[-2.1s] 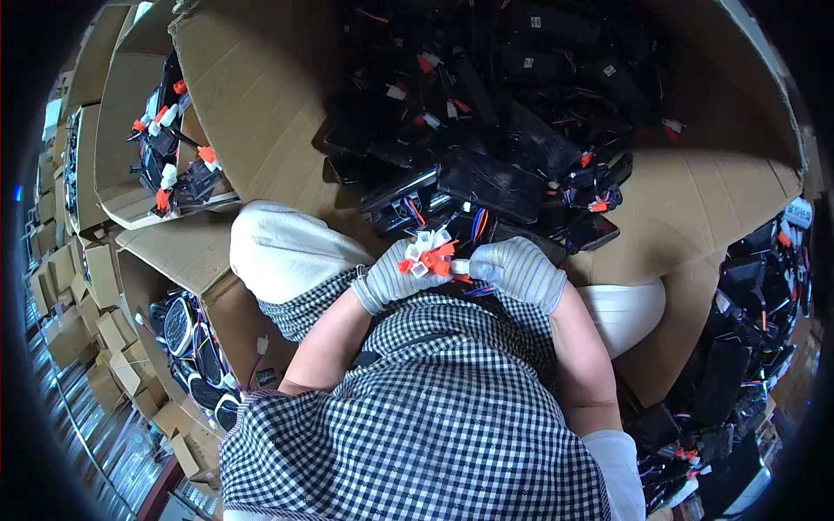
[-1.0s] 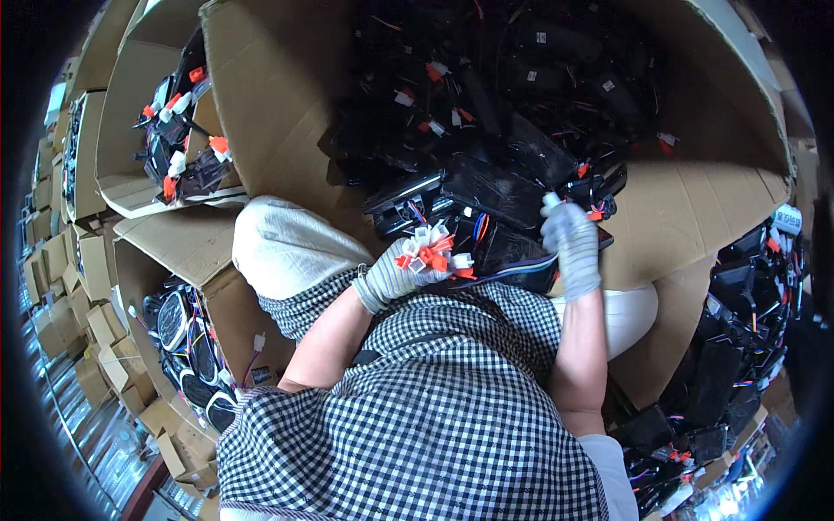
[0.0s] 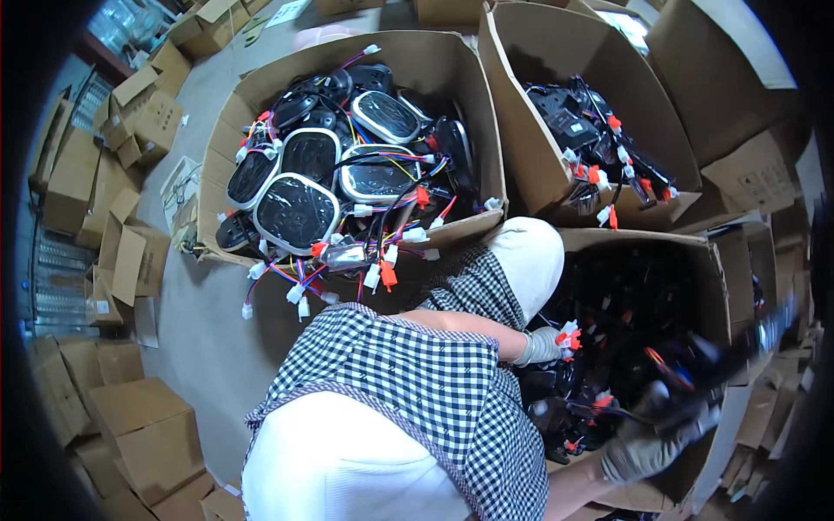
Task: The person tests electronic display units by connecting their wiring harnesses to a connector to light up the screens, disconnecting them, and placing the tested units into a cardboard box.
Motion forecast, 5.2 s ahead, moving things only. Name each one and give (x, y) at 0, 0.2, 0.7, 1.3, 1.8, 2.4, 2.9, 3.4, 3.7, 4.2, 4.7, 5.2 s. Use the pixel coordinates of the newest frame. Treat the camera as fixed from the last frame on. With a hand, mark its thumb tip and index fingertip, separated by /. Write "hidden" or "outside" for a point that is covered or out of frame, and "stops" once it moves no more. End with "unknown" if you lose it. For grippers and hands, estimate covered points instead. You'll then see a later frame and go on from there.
white test connector with colored wires: (611, 361) (623, 330) (629, 397) (604, 333) (588, 368) (561, 415) (555, 412) (544, 409) (550, 429) (559, 463) (567, 494) (565, 463)
bunch of black display units with harnesses: (554, 367) (542, 380) (565, 351) (574, 341) (563, 369) (566, 357) (569, 359) (573, 372) (565, 366) (560, 365) (682, 396) (634, 166)
black display unit in plastic film: (730, 358) (441, 171) (454, 136) stops
left hand: (573, 357)/(569, 353) (574, 367)/(574, 358) (548, 384)/(563, 351) (552, 369)/(564, 352) (521, 395)/(530, 401) (540, 360)/(545, 356) (542, 365)/(548, 358) (534, 398)/(543, 396) (520, 399)/(528, 398) (515, 389)/(519, 384) (652, 369)/(661, 350) unknown
right hand: (682, 426)/(694, 403) (632, 342)/(609, 318) (625, 399)/(620, 394) (602, 340)/(593, 339) (521, 420)/(521, 416) (565, 421)/(549, 419) (560, 417)/(543, 415) (545, 410)/(535, 416) (591, 385)/(586, 369) (550, 417)/(543, 405) (564, 497)/(561, 488) (563, 473)/(555, 457)

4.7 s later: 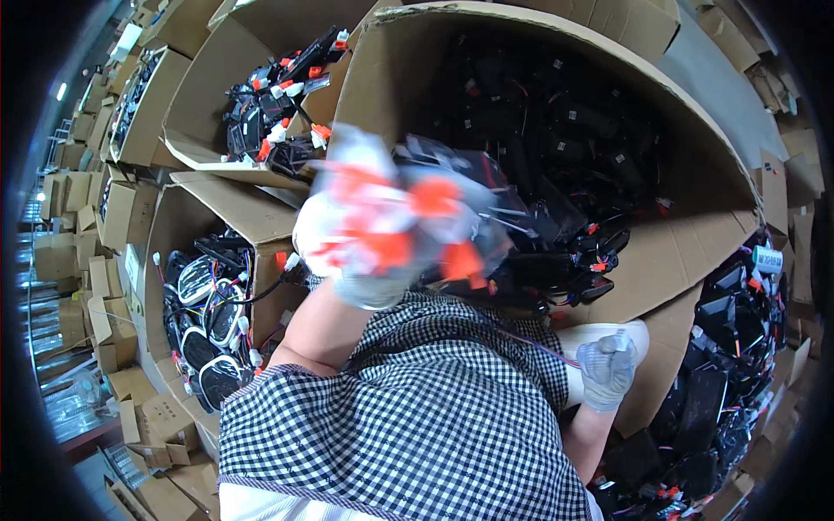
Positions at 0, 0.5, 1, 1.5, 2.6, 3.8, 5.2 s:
white test connector with colored wires: (620, 339) (586, 312) (564, 302) (542, 292) (487, 293) (513, 275) (488, 194)
bunch of black display units with harnesses: (443, 208) (241, 129) (258, 94) (273, 110) stops
bunch of black display units with harnesses: hidden hidden hidden (421, 172) (418, 206) (432, 218) (439, 209)
right hand: (620, 345)/(605, 341) (594, 324)/(570, 318) (572, 315)/(550, 313) (548, 304)/(527, 299) (491, 295)/(492, 290) (520, 278)/(509, 291) (487, 195)/(486, 190)

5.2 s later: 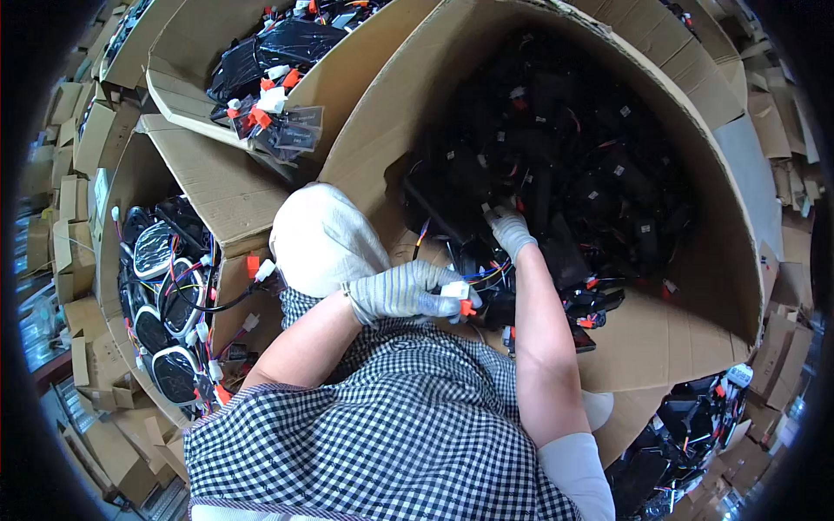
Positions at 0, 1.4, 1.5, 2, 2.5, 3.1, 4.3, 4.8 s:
white test connector with colored wires: (487, 210) (516, 311) (494, 315) (492, 327) (485, 325) (478, 324) (491, 321) (473, 334)
bunch of black display units with harnesses: (443, 241) (482, 264) (476, 267) (477, 268) (477, 268) (483, 267) (480, 262) (475, 260)
left hand: (463, 308)/(473, 303) (475, 315)/(469, 311) (466, 324)/(464, 314) (453, 313)/(455, 303) (449, 311)/(455, 296) (451, 320)/(449, 305) (464, 316)/(475, 295) (440, 315)/(460, 302)
right hand: (486, 212)/(486, 204) (527, 322)/(503, 328) (506, 322)/(490, 334) (504, 330)/(486, 346) (495, 326)/(480, 341) (488, 326)/(471, 332) (507, 324)/(483, 335) (480, 326)/(468, 332)

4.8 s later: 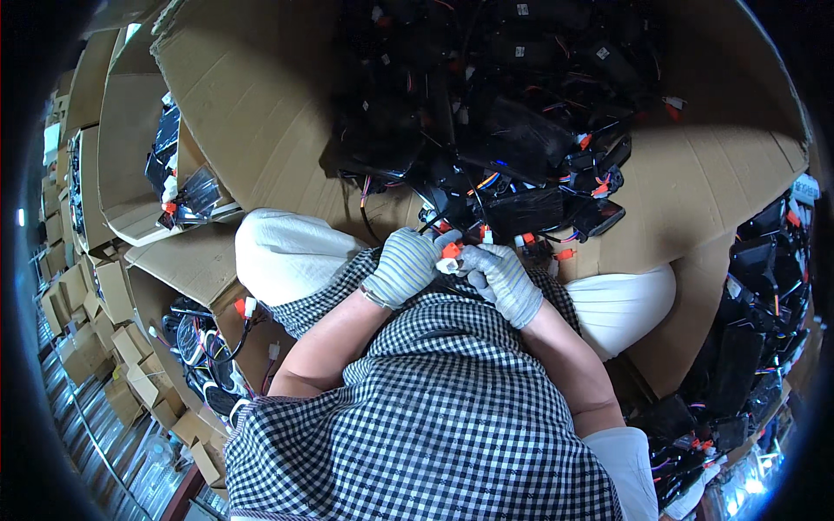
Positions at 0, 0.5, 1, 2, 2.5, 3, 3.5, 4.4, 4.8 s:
white test connector with colored wires: (464, 262) (466, 260) (470, 252) (452, 363) (467, 278) (454, 288) (450, 286) (466, 171) (482, 205)
bunch of black display units with harnesses: (443, 185) (446, 188) (443, 188) (447, 228) (442, 214) (456, 213) (460, 208) (425, 196) (426, 209)
left hand: (436, 255)/(451, 233) (439, 269)/(438, 255) (439, 262)/(434, 253) (448, 344)/(476, 310) (442, 297)/(448, 286) (444, 301)/(446, 292) (441, 299)/(442, 287) (445, 268)/(462, 248) (435, 285)/(425, 251)
right hand: (465, 251)/(460, 262) (469, 249)/(459, 263) (482, 240)/(472, 250) (465, 362)/(457, 345) (477, 285)/(475, 287) (472, 292)/(456, 304) (464, 289)/(454, 297) (466, 173)/(467, 185) (440, 290)/(446, 282)

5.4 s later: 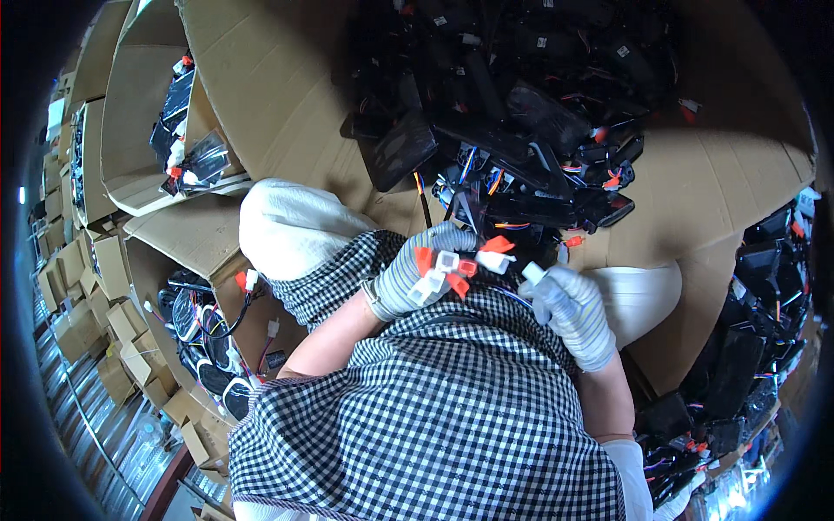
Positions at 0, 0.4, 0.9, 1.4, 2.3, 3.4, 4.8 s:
white test connector with colored wires: (533, 272) (508, 256) (482, 266) (477, 258) hidden (482, 160) (487, 246)
bunch of black display units with harnesses: (459, 185) (458, 177) (457, 182) (463, 177) (451, 170) (416, 156) (466, 161)
left hand: (463, 270)/(472, 250) (460, 258)/(478, 240) (470, 282)/(457, 268) (470, 273)/(450, 268) (447, 207)/(454, 179) (415, 166)/(410, 164) (463, 242)/(446, 232)
right hand: (548, 278)/(528, 294) (525, 256)/(501, 281) (500, 259)/(483, 284) (490, 247)/(476, 272) (489, 56)/(480, 45) (495, 163)/(475, 183) (536, 100)/(538, 79)

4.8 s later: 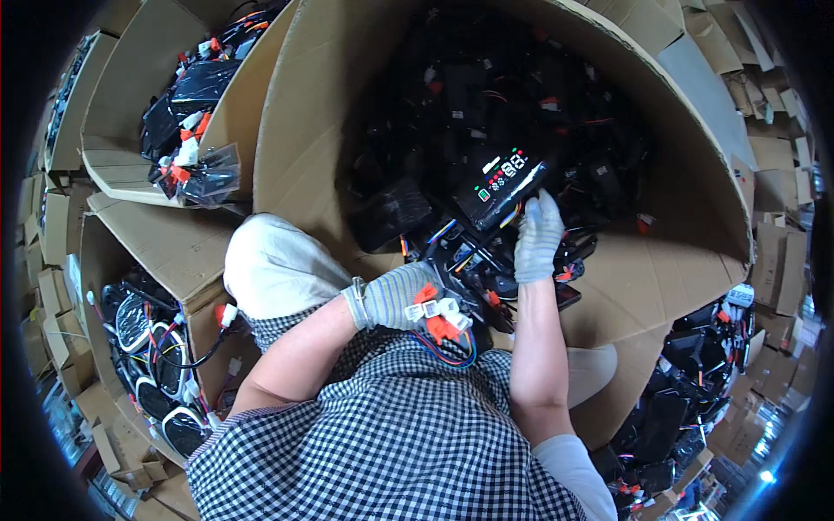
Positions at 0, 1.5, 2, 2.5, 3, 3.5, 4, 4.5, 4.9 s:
white test connector with colored wires: (463, 322) hidden hidden hidden (481, 264) (480, 316) (488, 312) (558, 365) (541, 348)
bunch of black display units with harnesses: (453, 245) (428, 241) (418, 227) (426, 246) (436, 242) (444, 258) (448, 255) (370, 406) (147, 246)
left hand: (443, 317)/(426, 304) (426, 268)/(422, 275) (406, 227)/(404, 222) (405, 239)/(422, 229) (388, 241)/(425, 238) (448, 316)/(444, 302) (452, 310)/(453, 294) (286, 377)/(376, 290) unknown
right hand: (521, 201)/(526, 182) (492, 138)/(488, 128) (426, 282)/(424, 272) (446, 299)/(445, 285) (489, 279)/(485, 272) (491, 320)/(492, 328) (494, 313)/(490, 323) (575, 371)/(555, 368) (557, 362)/(530, 354)

